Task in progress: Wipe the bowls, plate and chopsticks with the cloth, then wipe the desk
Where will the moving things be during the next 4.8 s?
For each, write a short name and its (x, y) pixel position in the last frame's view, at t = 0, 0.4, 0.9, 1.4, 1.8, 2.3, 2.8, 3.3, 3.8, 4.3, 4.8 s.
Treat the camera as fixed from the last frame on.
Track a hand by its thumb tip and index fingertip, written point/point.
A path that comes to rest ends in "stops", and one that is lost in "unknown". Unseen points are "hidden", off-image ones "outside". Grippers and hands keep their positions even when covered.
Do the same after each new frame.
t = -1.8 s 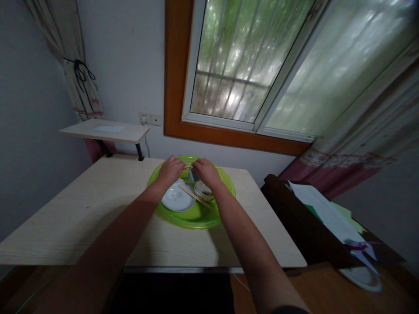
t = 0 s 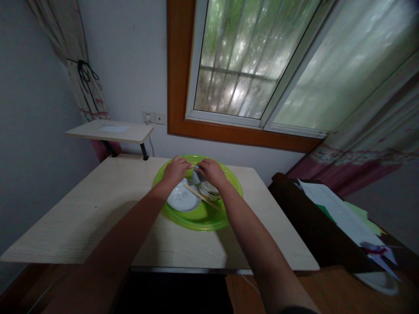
small grey-blue cloth: (195, 175) (196, 168) (193, 171) (184, 171) (187, 175) (184, 172) (188, 175) (185, 171) stops
pair of wooden chopsticks: (194, 167) (196, 162) (194, 163) (196, 162) (193, 165) (196, 161) (192, 165) (195, 160) (193, 163) (194, 161) (203, 158)
right hand: (197, 170)/(196, 167) (204, 165)/(206, 160) (202, 166)/(202, 166) (210, 162)/(210, 161) (202, 165)/(201, 165) (210, 161)/(209, 161) (202, 165)/(200, 165) (208, 161)/(207, 160) (204, 163)/(202, 163) (208, 159)/(205, 161) (226, 152)/(222, 156)

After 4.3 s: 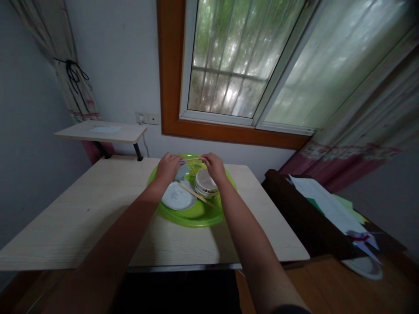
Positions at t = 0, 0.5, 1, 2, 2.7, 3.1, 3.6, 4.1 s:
pair of wooden chopsticks: (189, 160) (198, 157) (188, 162) (191, 160) (203, 157) (189, 162) (201, 157) (201, 157)
right hand: (202, 157)/(200, 159) (219, 151)/(216, 155) (200, 157)/(198, 160) (204, 155)/(203, 157) (227, 149)/(223, 152) (201, 157)/(201, 159) (223, 150)/(221, 152) (223, 149)/(220, 153)

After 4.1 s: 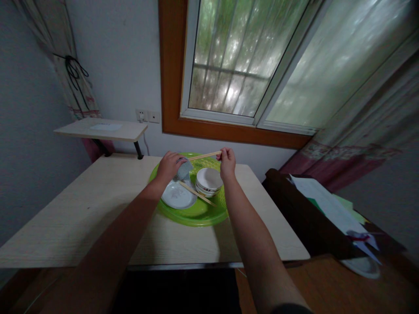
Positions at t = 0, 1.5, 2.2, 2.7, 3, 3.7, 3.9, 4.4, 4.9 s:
small grey-blue cloth: (184, 169) (189, 164) (191, 165) (190, 166) (190, 174) (191, 172) (190, 172) (201, 167) (194, 171)
pair of wooden chopsticks: (202, 156) (201, 154) (199, 155) (197, 156) (194, 161) (194, 162) (190, 160) stops
left hand: (186, 160)/(186, 160) (181, 157)/(182, 158) (181, 159)/(183, 161) (182, 160)/(184, 162) (186, 162)/(186, 164) (186, 162)/(186, 164) (184, 161)/(185, 162) (174, 155)/(177, 157) (179, 157)/(181, 159)
right hand: (224, 148)/(221, 151) (225, 149)/(223, 151) (221, 150)/(218, 152) (201, 155)/(200, 152) (189, 165)/(189, 161) (192, 165)/(190, 162) (191, 164)/(191, 161) (203, 162)/(202, 159) (197, 163)/(194, 160)

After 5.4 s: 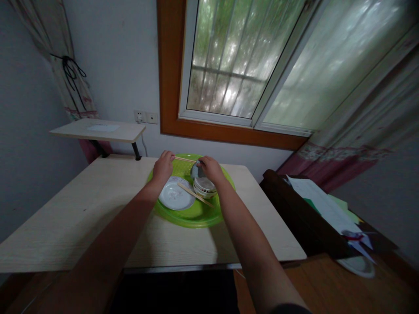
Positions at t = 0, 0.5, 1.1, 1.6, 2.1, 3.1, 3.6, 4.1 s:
left hand: (172, 157)/(176, 159) (172, 157)/(174, 159) (181, 163)/(183, 166) (168, 158)/(172, 160) (179, 162)/(181, 164) (174, 158)/(178, 156) (176, 158)/(178, 160) (180, 160)/(183, 161)

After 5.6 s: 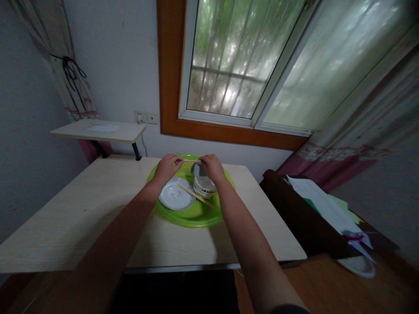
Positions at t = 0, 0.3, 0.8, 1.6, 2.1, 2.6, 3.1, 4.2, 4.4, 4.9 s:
pair of wooden chopsticks: (187, 160) (187, 163) (185, 160) (177, 163) (178, 162) (172, 164) (169, 162) (174, 162) stops
left hand: (182, 162)/(182, 162) (186, 165)/(186, 166) (179, 160)/(180, 162) (182, 163)/(183, 163) (177, 162)/(178, 162) (179, 165)/(178, 165) (173, 162)/(174, 162) (179, 163)/(180, 163) stops
right hand: (200, 163)/(198, 160) (192, 166)/(190, 163) (198, 163)/(196, 160) (195, 165)/(193, 162) (203, 161)/(202, 159) (201, 160)/(200, 157) (202, 161)/(200, 159) (201, 162)/(199, 160) (202, 161)/(199, 160) (198, 163)/(195, 161)

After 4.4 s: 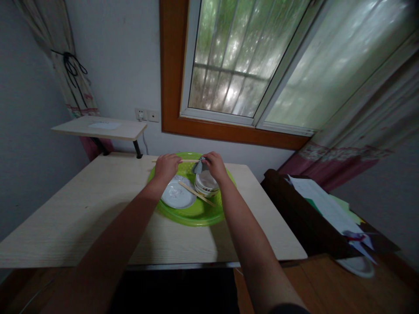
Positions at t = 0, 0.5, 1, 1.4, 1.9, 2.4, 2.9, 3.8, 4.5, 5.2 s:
small grey-blue cloth: (198, 166) (197, 167) (196, 170) (196, 166) (191, 171) (203, 163) (189, 171) (192, 168) (199, 165) (199, 164)
pair of wooden chopsticks: (175, 160) (175, 160) (179, 161) (177, 160) (182, 162) (185, 156) (203, 163) (191, 160) (187, 157) (187, 156)
right hand: (203, 160)/(201, 158) (199, 161)/(197, 159) (195, 165)/(194, 160) (200, 160)/(198, 158) (192, 164)/(189, 161) (207, 158)/(204, 155) (191, 165)/(188, 162) (195, 164)/(194, 160) (202, 161)/(201, 159) (202, 161)/(201, 158)

